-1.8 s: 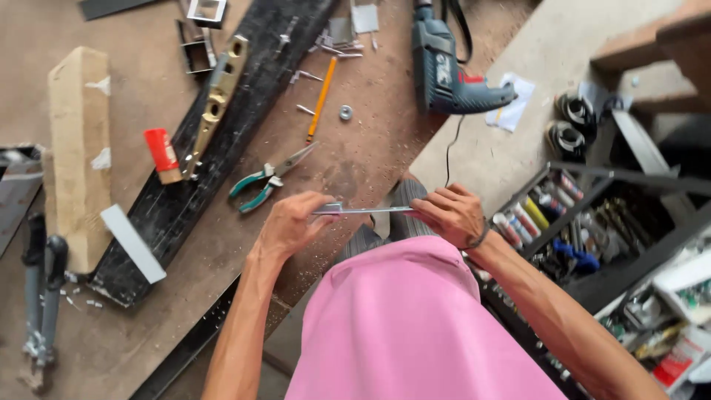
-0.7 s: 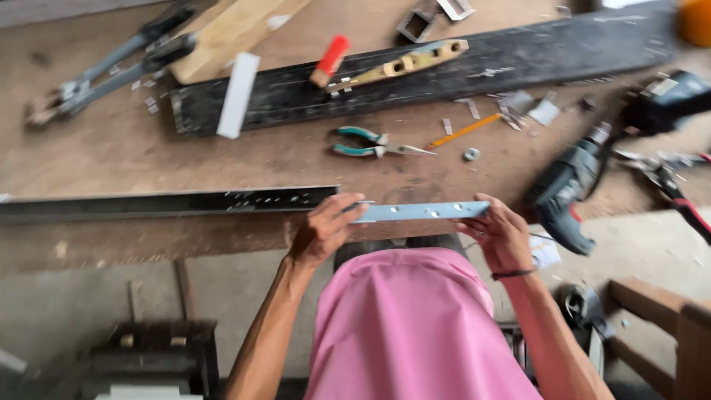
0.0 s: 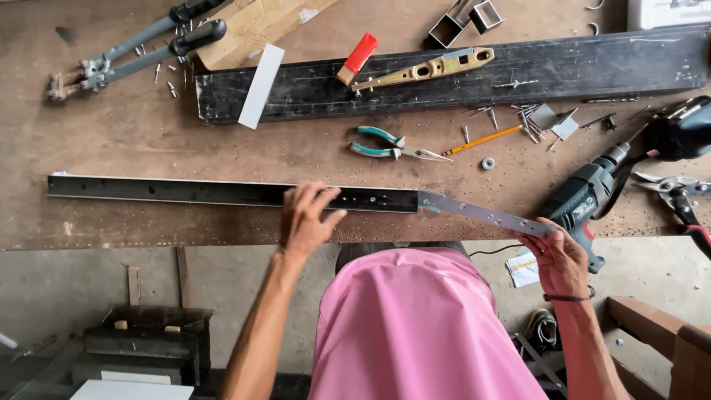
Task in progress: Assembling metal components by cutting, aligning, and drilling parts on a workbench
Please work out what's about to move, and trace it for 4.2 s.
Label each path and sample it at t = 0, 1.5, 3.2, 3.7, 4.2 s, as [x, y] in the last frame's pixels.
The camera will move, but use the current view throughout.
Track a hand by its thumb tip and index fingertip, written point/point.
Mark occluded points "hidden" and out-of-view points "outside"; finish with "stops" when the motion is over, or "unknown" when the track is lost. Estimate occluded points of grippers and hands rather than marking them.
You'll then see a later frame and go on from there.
silver perforated metal strip: [487, 216] [443, 208] hidden hidden hidden
long black aluminium channel: [233, 193] [249, 199] [250, 202] [253, 200] [265, 197]
left hand: [344, 211]/[338, 190] [359, 196]/[355, 206] [302, 182]/[302, 189] [303, 183]/[301, 186] [351, 205]/[347, 198]
right hand: [557, 233]/[541, 222] [468, 203]/[451, 204] unknown

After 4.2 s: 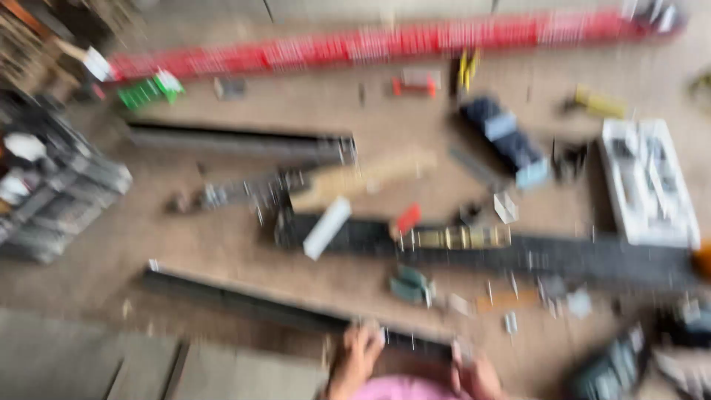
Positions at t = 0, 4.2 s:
left hand: [380, 337]/[377, 330] [401, 270]/[392, 264]

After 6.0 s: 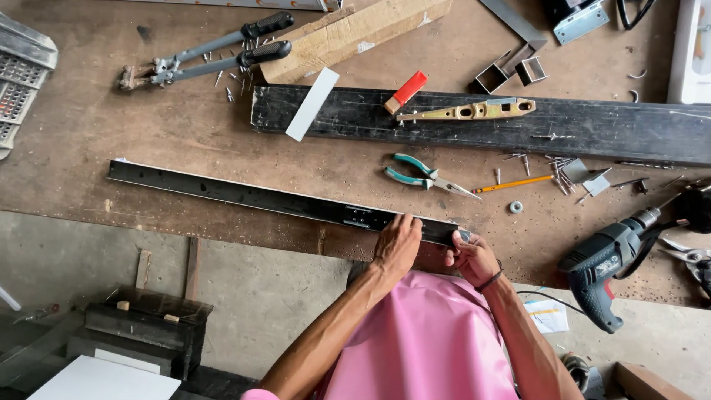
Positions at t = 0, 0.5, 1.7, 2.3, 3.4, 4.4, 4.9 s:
long black aluminium channel: [283, 202] [283, 201] [280, 202] [277, 201] [273, 200] [266, 199] [274, 199]
left hand: [420, 233]/[413, 227] [413, 233]/[407, 225] [416, 234]/[414, 230] [415, 232]/[410, 233] [408, 230]/[408, 226] [354, 232]/[354, 226] [356, 222]/[352, 217]
right hand: [456, 233]/[447, 232] [455, 234]/[447, 235] [457, 236]/[449, 236] [456, 235]/[447, 236] [464, 237]/[455, 240] stops

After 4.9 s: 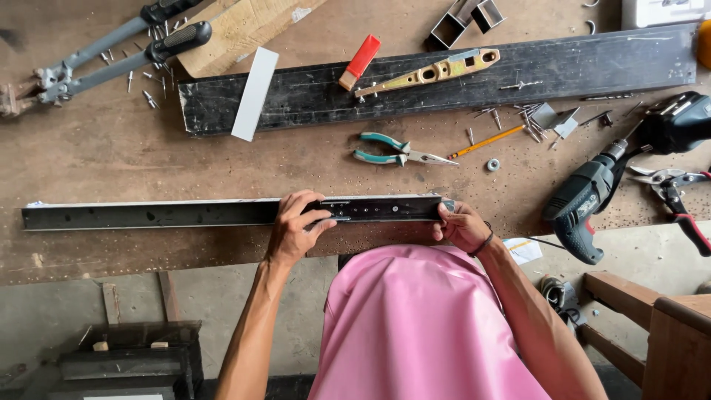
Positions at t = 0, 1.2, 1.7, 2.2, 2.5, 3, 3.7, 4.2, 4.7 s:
long black aluminium channel: [235, 212] [263, 212] [229, 215] [240, 213] stops
black cordless impact driver: [678, 124] [678, 124] [705, 117] [558, 196] [466, 245] [428, 233] [410, 226] [410, 224] [398, 223]
left hand: [334, 219]/[328, 214] [340, 223]/[332, 218] [337, 225]/[328, 197] [348, 228]/[340, 196] [346, 225]/[337, 196] [345, 227]/[337, 199] [345, 226]/[335, 199] [344, 227]/[335, 199] [339, 226]/[332, 221]
right hand: [438, 205]/[433, 212] [550, 222]/[595, 189] outside unknown

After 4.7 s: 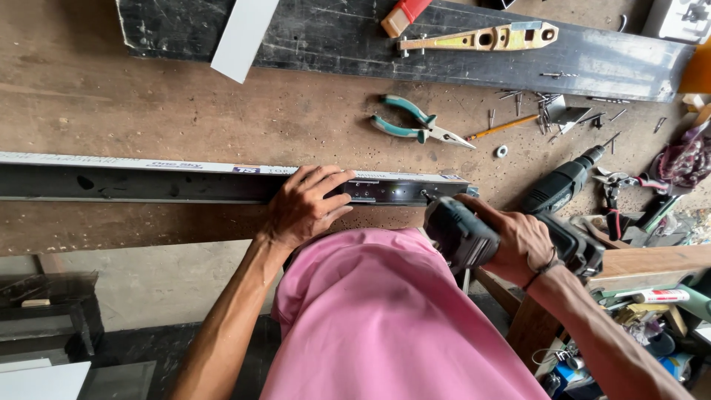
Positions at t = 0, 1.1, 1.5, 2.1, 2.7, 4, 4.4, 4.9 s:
long black aluminium channel: [217, 183] [211, 184] [210, 183] [263, 195] [343, 183] [338, 187] [308, 188] [298, 190]
black cordless impact driver: [467, 236] [473, 230] [472, 233] outside outside [699, 149] stops
left hand: [352, 208]/[344, 201] [352, 206]/[345, 200] [354, 206]/[345, 200] [364, 210]/[362, 203] [398, 199]/[391, 193] [388, 201]/[383, 200] [381, 198]/[378, 194] [386, 198]/[378, 196]
right hand: [480, 260]/[461, 197] [474, 253]/[466, 197] [482, 258]/[467, 196] [620, 245]/[653, 231] outside [623, 194]/[643, 188] [516, 217]/[574, 185] [534, 216]/[594, 191]

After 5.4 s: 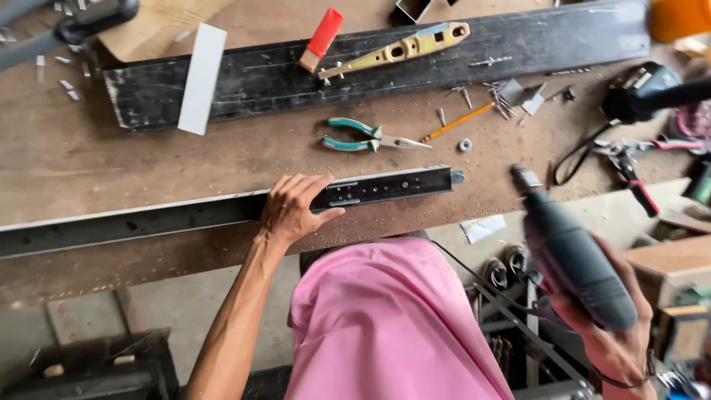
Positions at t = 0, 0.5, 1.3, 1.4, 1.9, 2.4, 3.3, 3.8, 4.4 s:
long black aluminium channel: [211, 213] [217, 210] [229, 210] stops
corded grey-blue drill: [575, 258] [486, 247] [491, 234] [490, 234] [481, 227] [478, 225] [472, 219] [470, 222] [491, 218]
right hand: [557, 297]/[596, 238] [486, 280]/[496, 231] [489, 269]/[494, 218] [489, 269]/[495, 218] [479, 258]/[480, 203] [479, 253]/[473, 196] [477, 246]/[464, 190] [479, 249]/[461, 191] [494, 248]/[483, 188]

